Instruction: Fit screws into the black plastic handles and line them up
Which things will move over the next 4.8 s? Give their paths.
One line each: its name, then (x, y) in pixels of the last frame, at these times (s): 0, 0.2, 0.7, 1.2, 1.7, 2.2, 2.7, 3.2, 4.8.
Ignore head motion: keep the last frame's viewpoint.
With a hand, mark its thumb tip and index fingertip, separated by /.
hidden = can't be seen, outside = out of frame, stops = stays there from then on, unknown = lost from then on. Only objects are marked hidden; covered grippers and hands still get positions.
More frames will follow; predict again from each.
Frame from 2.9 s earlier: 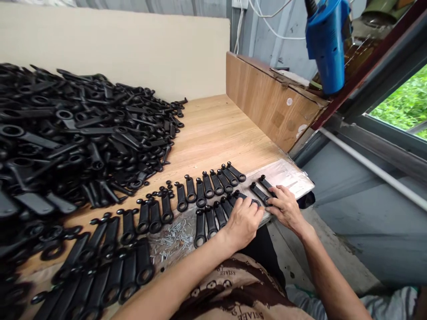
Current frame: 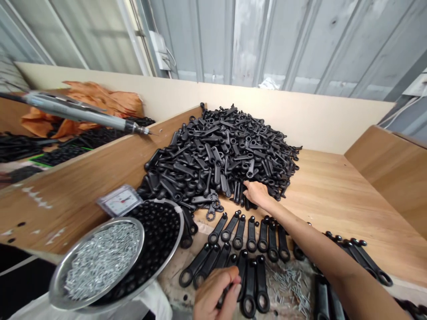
black plastic handle with ring end: hidden hidden (244, 285) (234, 262) (282, 257) (345, 296) (360, 310) (312, 206) (295, 210)
left hand: (237, 287)/(240, 280) (247, 294)/(249, 284) (244, 264)/(249, 260) (246, 258)/(247, 245) (297, 265)/(297, 269) (344, 303)/(350, 284) outside/(378, 319) (284, 248)/(259, 222) (244, 257)/(247, 247)
right hand: (248, 191)/(246, 188) (246, 184)/(244, 179) (263, 300)/(255, 293) (268, 206)/(267, 206) (321, 266)/(308, 254) outside/(370, 303) outside (313, 192)/(314, 196) (257, 237)/(252, 234)

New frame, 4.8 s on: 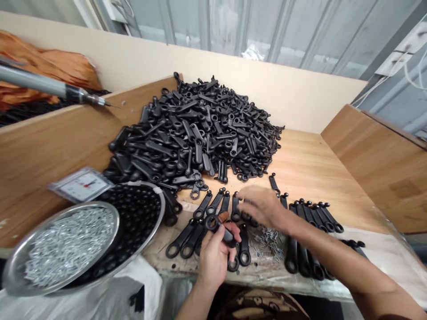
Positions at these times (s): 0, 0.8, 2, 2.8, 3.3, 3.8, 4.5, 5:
black plastic handle with ring end: (222, 231) (215, 221) (290, 234) (312, 239) (324, 241) (310, 216) (282, 183) (281, 184)
left hand: (225, 226)/(228, 218) (225, 223)/(222, 212) (309, 242)/(300, 225) (316, 246)/(312, 227) (317, 249)/(329, 225) (308, 225)/(309, 202) unknown
right hand: (237, 208)/(232, 207) (252, 200)/(248, 197) (314, 249)/(304, 239) (342, 249)/(332, 237) (348, 249)/(337, 245) (326, 216)/(318, 219) (278, 172)/(283, 176) (266, 168)/(264, 169)

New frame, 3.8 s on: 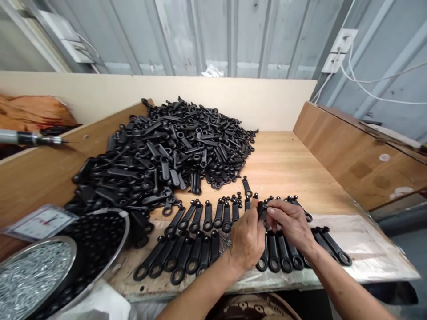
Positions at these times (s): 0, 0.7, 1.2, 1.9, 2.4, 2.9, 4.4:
black plastic handle with ring end: (261, 212) (253, 184) stops
black plastic handle with ring end: hidden hidden hidden (220, 211) (203, 237) (204, 227) (263, 233)
right hand: (269, 210)/(265, 214) (249, 174)/(255, 177) (238, 172)/(238, 173) (226, 205)/(223, 202) (243, 188)/(241, 191) (241, 191)/(240, 194) (276, 237)/(269, 227)

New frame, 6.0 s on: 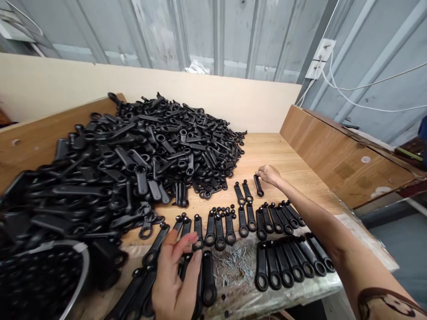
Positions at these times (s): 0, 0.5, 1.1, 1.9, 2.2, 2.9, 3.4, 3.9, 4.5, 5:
black plastic handle with ring end: (258, 185) (256, 188) (252, 191) stops
black plastic handle with ring end: hidden hidden hidden (181, 225) (159, 268) (195, 241) (242, 224) (251, 226) (252, 214) (257, 191)
left hand: (199, 252)/(181, 230) (173, 258)/(160, 242) (164, 275)/(163, 258) (176, 267)/(179, 246) (176, 264)/(174, 248) (198, 248)/(197, 240) (260, 240)/(257, 220) (272, 252)/(264, 224) (261, 236)/(258, 211) (179, 236)/(163, 221)
right hand: (257, 173)/(258, 177) (232, 183)/(232, 183) (192, 201)/(193, 199) (189, 243)/(179, 235) (217, 229)/(211, 228) (233, 200)/(231, 203) (280, 235)/(273, 227) (294, 248)/(285, 243) (271, 226)/(265, 227) (229, 178)/(231, 180)

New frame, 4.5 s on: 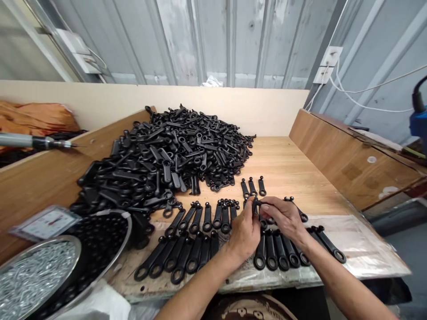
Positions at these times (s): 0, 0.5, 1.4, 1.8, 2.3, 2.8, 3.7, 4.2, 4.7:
black plastic handle with ring end: (255, 207) (258, 186) stops
black plastic handle with ring end: hidden hidden hidden (203, 181) (181, 237) (204, 229) (269, 229) (267, 228) (263, 202)
left hand: (256, 216)/(255, 196) (192, 209)/(181, 199) (177, 217)/(175, 212) (187, 228)/(176, 214) (192, 234)/(191, 228) (211, 229)/(214, 225) (274, 230)/(279, 228) (269, 232)/(271, 224) (266, 211)/(261, 192)
right hand: (263, 206)/(259, 207) (235, 173)/(237, 176) (229, 153)/(231, 156) (208, 176)/(210, 179) (234, 204)/(237, 206) (237, 211)/(238, 212) (289, 229)/(280, 219) (282, 229)/(274, 221) (272, 195)/(266, 193)

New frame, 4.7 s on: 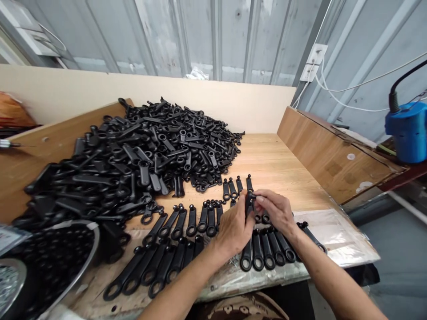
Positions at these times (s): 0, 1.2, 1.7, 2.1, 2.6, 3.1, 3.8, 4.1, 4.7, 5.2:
black plastic handle with ring end: (249, 204) (254, 186) (250, 188) stops
black plastic handle with ring end: hidden hidden hidden hidden hidden (175, 186) (175, 188) (184, 224) (207, 251) (166, 232)
left hand: (252, 214)/(248, 194) (242, 192)/(242, 190) (239, 194)/(237, 193) (230, 193)/(234, 190) (234, 225)/(234, 224) (237, 232)/(238, 228) (212, 262)/(213, 259) (164, 247)/(179, 240) (207, 256)/(213, 246) (174, 234)/(177, 228)
right hand: (258, 197)/(252, 195) (254, 191)/(249, 183) (250, 193)/(245, 186) (250, 191)/(245, 186) (242, 202)/(239, 202) (231, 194)/(231, 196) (176, 193)/(179, 193) (203, 235)/(201, 241) (229, 243)/(225, 245) (211, 197)/(208, 201)

